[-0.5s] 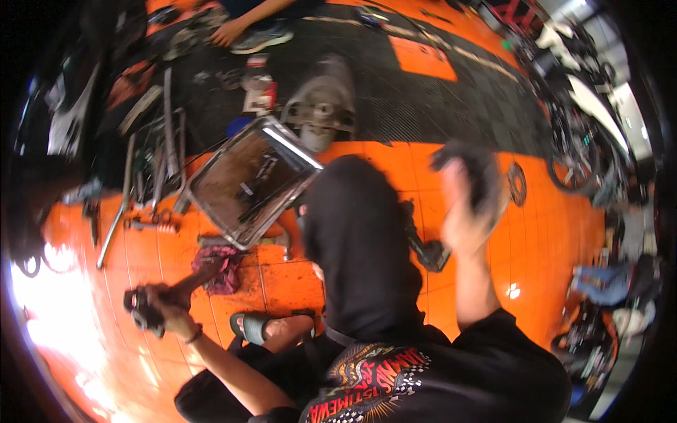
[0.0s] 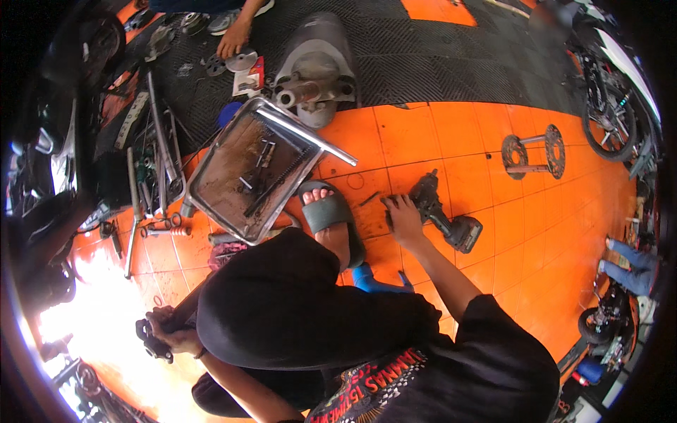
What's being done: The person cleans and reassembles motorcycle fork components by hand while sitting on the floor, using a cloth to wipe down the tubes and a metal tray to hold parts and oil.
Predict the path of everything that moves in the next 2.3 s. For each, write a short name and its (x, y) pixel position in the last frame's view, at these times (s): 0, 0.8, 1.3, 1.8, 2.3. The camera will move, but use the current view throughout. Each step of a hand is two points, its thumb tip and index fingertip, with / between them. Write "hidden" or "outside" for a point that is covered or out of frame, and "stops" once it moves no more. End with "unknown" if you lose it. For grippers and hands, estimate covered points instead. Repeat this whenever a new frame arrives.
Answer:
motorcycle fork outer tube: (167, 326) (176, 315) (170, 307) stops
thin metal hand tool (hex key or driver): hidden (138, 367) (139, 363) (144, 352) (144, 355)
left hand: (153, 324)/(155, 310) (172, 300)/(154, 306) (167, 297)/(149, 300) (169, 294)/(146, 297) (169, 297)/(142, 297)
right hand: (393, 210)/(391, 199) (135, 366)/(123, 361) (141, 367)/(129, 358) (141, 357)/(133, 350) (137, 358)/(126, 349)

